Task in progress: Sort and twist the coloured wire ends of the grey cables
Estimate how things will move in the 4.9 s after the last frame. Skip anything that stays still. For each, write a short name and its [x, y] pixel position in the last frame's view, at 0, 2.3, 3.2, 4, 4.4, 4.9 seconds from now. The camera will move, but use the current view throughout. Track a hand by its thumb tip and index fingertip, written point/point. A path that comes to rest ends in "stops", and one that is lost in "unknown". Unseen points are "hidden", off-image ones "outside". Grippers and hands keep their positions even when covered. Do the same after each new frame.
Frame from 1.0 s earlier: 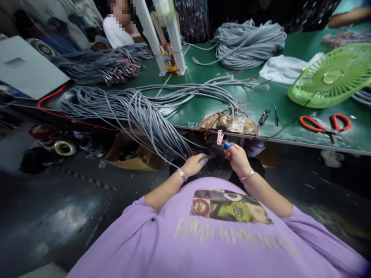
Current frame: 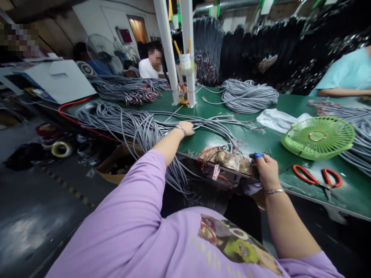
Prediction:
grey cables with coloured wire ends: hidden [186, 189] [199, 193] [197, 188] [181, 173] [193, 186]
left hand: [194, 134]/[192, 131] [198, 197]/[197, 205] [199, 191]/[199, 195] [202, 192]/[195, 193] [187, 172]/[185, 178] [193, 188]/[195, 186]
right hand: [254, 153]/[252, 158] [237, 167]/[235, 171] [213, 190]/[217, 181] [201, 198]/[202, 193] [203, 220]/[205, 224] [223, 183]/[223, 176]

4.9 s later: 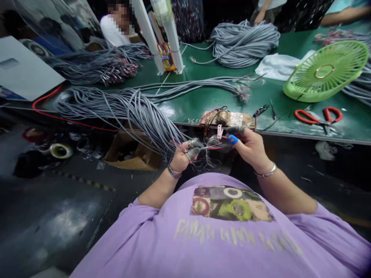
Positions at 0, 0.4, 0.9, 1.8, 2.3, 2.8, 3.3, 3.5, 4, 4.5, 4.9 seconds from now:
grey cables with coloured wire ends: [200, 148] [200, 156] [202, 163] [204, 149] [204, 149] [206, 153] [205, 158] [206, 156] [204, 155] [203, 158] [202, 149]
left hand: [200, 149]/[201, 148] [205, 158]/[206, 158] [207, 170]/[210, 168] [203, 151]/[204, 149] [205, 150]/[203, 149] [207, 154]/[206, 152] [207, 159]/[207, 158] [206, 155]/[205, 155] [203, 156]/[202, 155] [201, 156]/[200, 158] [200, 148]/[200, 149]
right hand: [228, 137]/[227, 132] [210, 157]/[205, 149] [232, 139]/[234, 137] [220, 143]/[218, 144] [217, 157]/[217, 157] [223, 151]/[224, 156] [229, 140]/[230, 138] [230, 144]/[232, 142] [238, 137]/[237, 138] [213, 156]/[210, 158] [239, 132]/[239, 142]

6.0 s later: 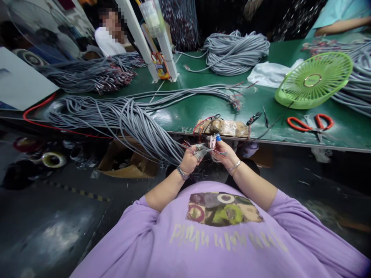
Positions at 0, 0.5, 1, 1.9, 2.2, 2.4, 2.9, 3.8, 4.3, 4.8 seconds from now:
grey cables with coloured wire ends: [206, 150] [206, 154] [199, 163] [197, 158] [203, 150] [205, 150] [206, 151] [199, 162] [201, 164] [202, 161]
left hand: [207, 150]/[204, 155] [206, 155]/[205, 156] [196, 164]/[198, 163] [193, 159]/[194, 158] [202, 151]/[202, 151] [205, 150]/[204, 151] [207, 150]/[205, 153] [197, 165]/[194, 167] [200, 166]/[199, 172] [202, 164]/[201, 167]
right hand: [214, 133]/[213, 141] [220, 133]/[213, 143] [219, 148]/[212, 154] [221, 137]/[217, 147] [216, 136]/[216, 144] [218, 135]/[214, 143] [215, 133]/[211, 140] [215, 163]/[210, 162] [214, 155]/[213, 155] [210, 161]/[205, 158]

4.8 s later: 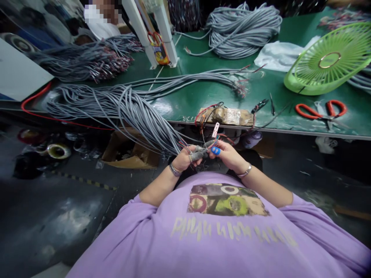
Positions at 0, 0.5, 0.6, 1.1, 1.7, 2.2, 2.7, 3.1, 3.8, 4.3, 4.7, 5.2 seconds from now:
grey cables with coloured wire ends: [204, 150] [194, 146] [194, 147] [200, 155] [215, 160] [208, 149] [210, 155] [206, 143] [209, 141] [212, 144] [210, 146] [209, 160]
left hand: [204, 154]/[202, 157] [189, 147]/[192, 149] [191, 149]/[195, 151] [201, 156]/[199, 160] [209, 165]/[204, 164] [204, 156]/[204, 153] [203, 160]/[204, 159] [201, 149]/[200, 149] [204, 146]/[204, 146] [206, 148]/[209, 146] [205, 152]/[207, 149] [201, 164]/[205, 162]
right hand: [212, 150]/[207, 148] [212, 150]/[211, 152] [212, 151]/[206, 149] [205, 154]/[204, 155] [221, 154]/[225, 156] [224, 129]/[219, 141] [215, 142]/[223, 146] [225, 122]/[217, 136] [217, 121]/[217, 132] [218, 120]/[216, 131] unknown

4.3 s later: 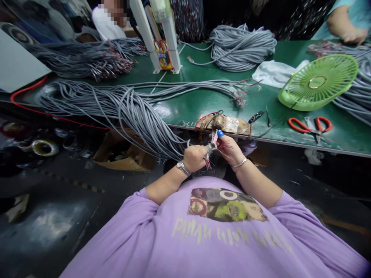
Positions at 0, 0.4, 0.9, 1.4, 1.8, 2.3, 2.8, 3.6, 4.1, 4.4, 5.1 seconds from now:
grey cables with coloured wire ends: [211, 150] [209, 152] [207, 166] [206, 150] [207, 147] [209, 148] [203, 163] [198, 155] [206, 152] stops
left hand: [205, 154]/[207, 152] [204, 157]/[206, 155] [200, 170]/[204, 167] [201, 156]/[202, 153] [203, 152]/[203, 150] [203, 153]/[204, 152] [198, 168]/[200, 164] [198, 155]/[194, 162] [208, 152]/[204, 158] stops

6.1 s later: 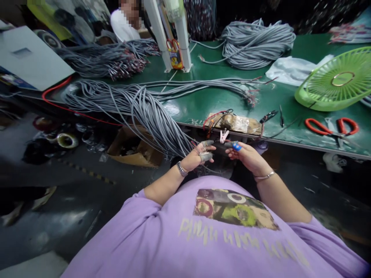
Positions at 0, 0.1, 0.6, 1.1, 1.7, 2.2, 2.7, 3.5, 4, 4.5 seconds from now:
grey cables with coloured wire ends: [202, 157] [201, 156] [209, 155] [212, 154] [200, 150] [204, 155] [209, 153] [213, 161] [212, 148] [216, 144]
left hand: [214, 157]/[214, 143] [214, 159]/[214, 142] [217, 163]/[218, 139] [211, 156]/[209, 154] [203, 146]/[202, 148] [197, 157]/[199, 157] [210, 156]/[210, 153] [216, 164]/[213, 163] [212, 150]/[211, 149] [218, 146]/[216, 145]
right hand: [231, 145]/[227, 147] [229, 150]/[225, 150] [217, 155]/[211, 154] [223, 155]/[222, 154] [215, 164]/[210, 160] [223, 148]/[222, 151] [233, 147]/[231, 161] [219, 150]/[228, 157] [229, 133]/[224, 144] [227, 126]/[224, 138]

